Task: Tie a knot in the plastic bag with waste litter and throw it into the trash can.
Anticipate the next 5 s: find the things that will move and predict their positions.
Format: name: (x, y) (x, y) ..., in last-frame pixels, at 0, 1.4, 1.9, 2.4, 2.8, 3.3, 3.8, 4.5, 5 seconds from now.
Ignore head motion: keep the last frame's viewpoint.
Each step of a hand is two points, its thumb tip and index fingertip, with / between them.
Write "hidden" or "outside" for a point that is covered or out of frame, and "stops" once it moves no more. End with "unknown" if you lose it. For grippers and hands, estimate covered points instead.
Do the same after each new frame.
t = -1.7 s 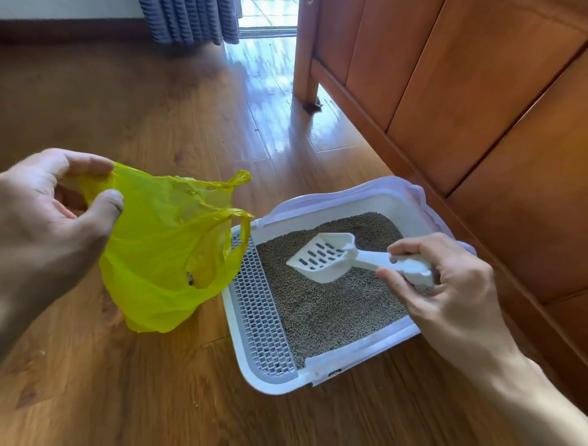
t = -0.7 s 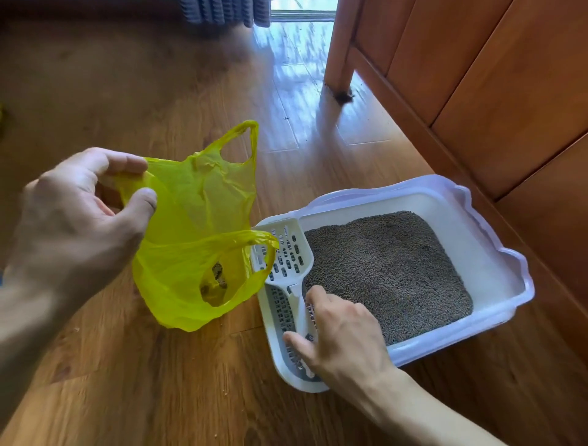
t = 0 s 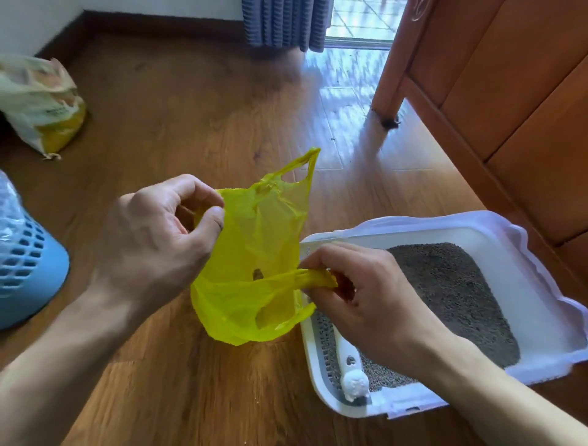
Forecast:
yellow plastic bag: (253, 262) outside hidden hidden hidden hidden outside outside outside
right hand: (306, 287)/(300, 278) (154, 117)/(129, 103) unknown

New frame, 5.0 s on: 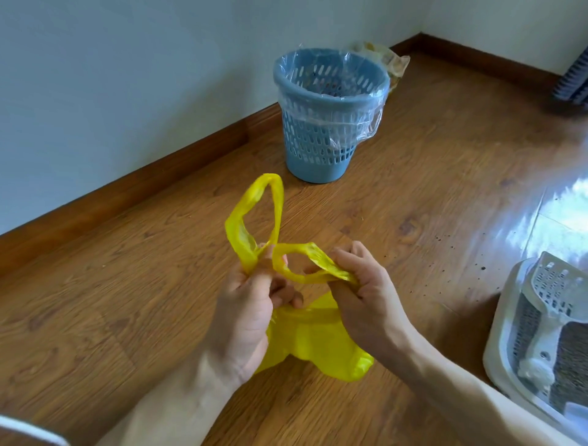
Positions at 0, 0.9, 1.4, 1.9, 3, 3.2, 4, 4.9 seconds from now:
yellow plastic bag: (308, 329) (305, 347) (303, 363) (311, 357) (304, 328) (306, 329) (303, 328) (309, 296)
left hand: (276, 248)/(287, 270) (276, 256)/(272, 276) unknown
right hand: (332, 277)/(314, 275) (320, 264)/(325, 308) (274, 294)/(254, 261) (287, 294)/(283, 263) (318, 278)/(332, 296) (302, 274)/(300, 278) (309, 295)/(311, 293) (327, 295)/(324, 293)

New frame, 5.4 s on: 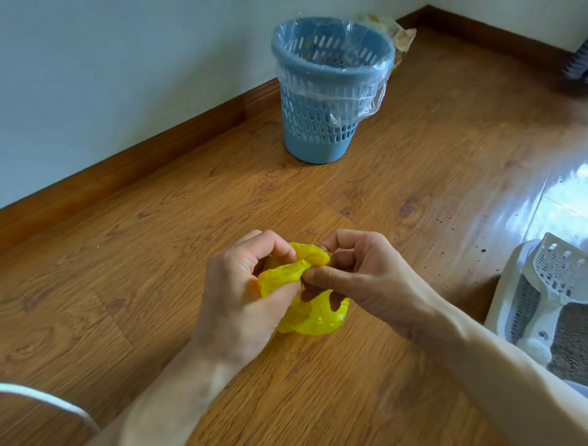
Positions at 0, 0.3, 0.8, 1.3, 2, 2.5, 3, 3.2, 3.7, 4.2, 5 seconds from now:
yellow plastic bag: (308, 308) (313, 280) (320, 293) (317, 301) (301, 288) (300, 285) (299, 288) (293, 299) (296, 346) (298, 293) (299, 319)
left hand: (302, 278)/(295, 269) (323, 283)/(314, 276) (339, 312)/(317, 321) (319, 309)/(294, 329) (195, 249)/(194, 280) (225, 247)/(228, 239) (218, 227)/(216, 263) (225, 223)/(227, 272) (243, 228)/(267, 260) (239, 228)/(256, 245) (272, 255)/(271, 264)
right hand: (304, 273)/(312, 265) (321, 265)/(323, 268) (331, 280)/(315, 280) (314, 271)/(318, 275) (395, 257)/(393, 264) (368, 242)/(361, 240) (350, 247)/(342, 230) (346, 244)/(333, 243) (322, 249)/(307, 262) (366, 232)/(351, 242) (324, 275)/(319, 279)

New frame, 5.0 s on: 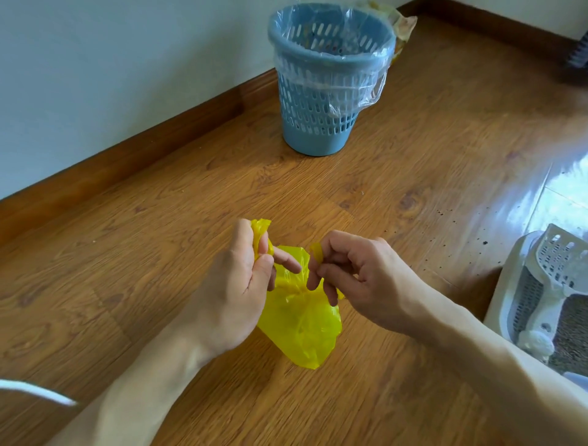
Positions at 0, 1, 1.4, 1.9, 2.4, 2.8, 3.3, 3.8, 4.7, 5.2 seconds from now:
yellow plastic bag: (299, 313) (303, 320) (303, 326) (307, 332) (301, 324) (309, 318) (304, 313) (314, 335) (302, 316) (289, 304)
left hand: (271, 248)/(269, 257) (286, 251)/(297, 248) (303, 266)/(296, 259) (313, 265)/(304, 262) (290, 261)/(287, 270) (269, 249)/(271, 262) (275, 246)/(294, 261) (305, 272)/(298, 285) (284, 268)/(267, 267) (232, 267)/(228, 273)
right hand: (324, 268)/(319, 272) (297, 269)/(291, 274) (305, 279)/(297, 281) (308, 282)/(305, 275) (317, 266)/(327, 266) (326, 253)/(334, 260) (315, 277)/(308, 253) (309, 273)/(345, 292) (329, 266)/(348, 281) (366, 276)/(373, 293)

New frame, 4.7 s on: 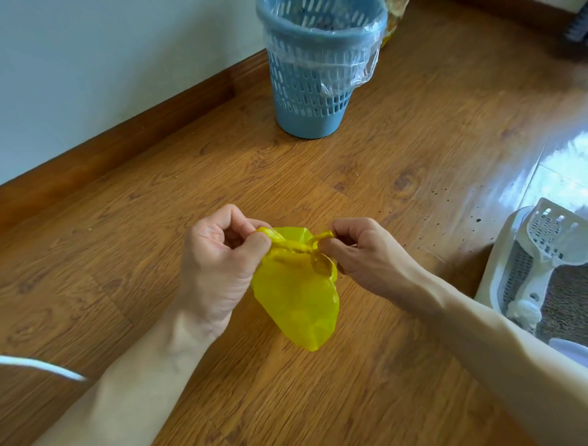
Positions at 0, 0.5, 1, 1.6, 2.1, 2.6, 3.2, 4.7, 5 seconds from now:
yellow plastic bag: (296, 290) (284, 281) (280, 274) (285, 285) (292, 300) (289, 277) (286, 309) (279, 307) (282, 312)
left hand: (276, 242)/(260, 242) (227, 246)/(223, 251) (246, 223)/(251, 209) (273, 242)/(270, 210) (280, 243)/(280, 243) (230, 228)/(233, 242) (282, 246)/(283, 227) (293, 245)/(281, 247) (304, 256)/(289, 259)
right hand: (322, 242)/(340, 256) (360, 253)/(366, 269) (335, 229)/(331, 242) (330, 235)/(322, 233) (318, 250)/(313, 254) (333, 232)/(328, 246) (296, 261)/(304, 255) (308, 261)/(307, 257) (301, 277)/(299, 274)

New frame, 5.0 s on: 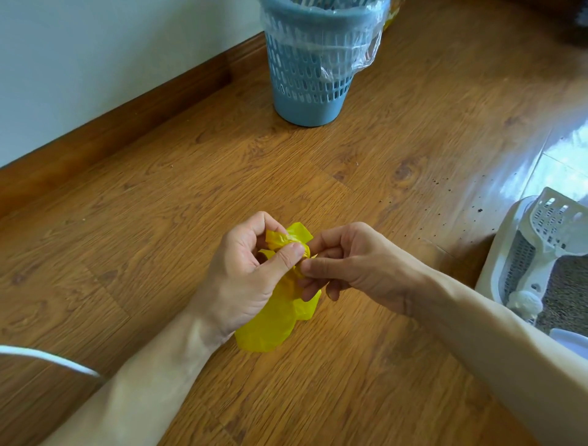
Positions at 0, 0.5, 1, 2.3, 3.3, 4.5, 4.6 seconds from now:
yellow plastic bag: (280, 303) (311, 305) (315, 301) (307, 262) (294, 279) (298, 286) (302, 280)
left hand: (303, 246)/(287, 249) (317, 269)/(305, 264) (315, 270)/(308, 269) (283, 236)/(277, 240) (290, 237)/(290, 210) (310, 238)/(309, 239) (315, 230)/(314, 232)
right hand: (300, 267)/(298, 264) (316, 259)/(335, 261) (312, 246)/(319, 263) (343, 225)/(351, 224) (306, 240)/(307, 197) (324, 245)/(312, 233) (326, 236)/(318, 229)

